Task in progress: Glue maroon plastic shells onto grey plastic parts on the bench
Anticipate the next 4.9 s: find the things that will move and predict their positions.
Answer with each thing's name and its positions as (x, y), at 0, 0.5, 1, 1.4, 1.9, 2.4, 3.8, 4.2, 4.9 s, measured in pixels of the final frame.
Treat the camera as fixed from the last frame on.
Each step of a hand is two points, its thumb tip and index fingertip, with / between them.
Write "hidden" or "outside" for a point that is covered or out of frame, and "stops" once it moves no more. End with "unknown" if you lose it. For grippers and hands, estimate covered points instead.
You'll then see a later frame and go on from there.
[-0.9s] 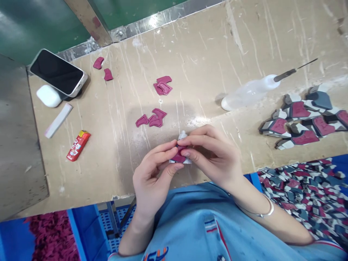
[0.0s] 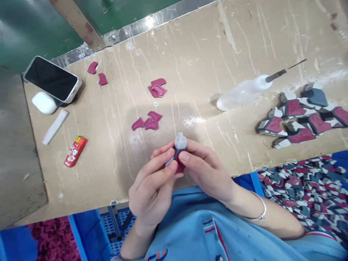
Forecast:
grey plastic part with maroon shell: (179, 154) (178, 154) (178, 157) (173, 165) (174, 160) (169, 157) (166, 161) (178, 160) (187, 168)
left hand: (175, 167)/(176, 166) (178, 166)/(157, 146) (179, 165)/(164, 155) (188, 175)/(167, 176) (186, 169)/(163, 170) (182, 165)/(160, 170) (174, 167)/(167, 150) (171, 164)/(174, 154) (187, 167)/(187, 157)
right hand: (178, 154)/(157, 158) (181, 154)/(164, 149) (175, 161)/(161, 158) (168, 171)/(162, 178) (181, 155)/(159, 141) (178, 163)/(158, 149) (184, 172)/(172, 147) (188, 168)/(181, 152) (205, 180)/(179, 152)

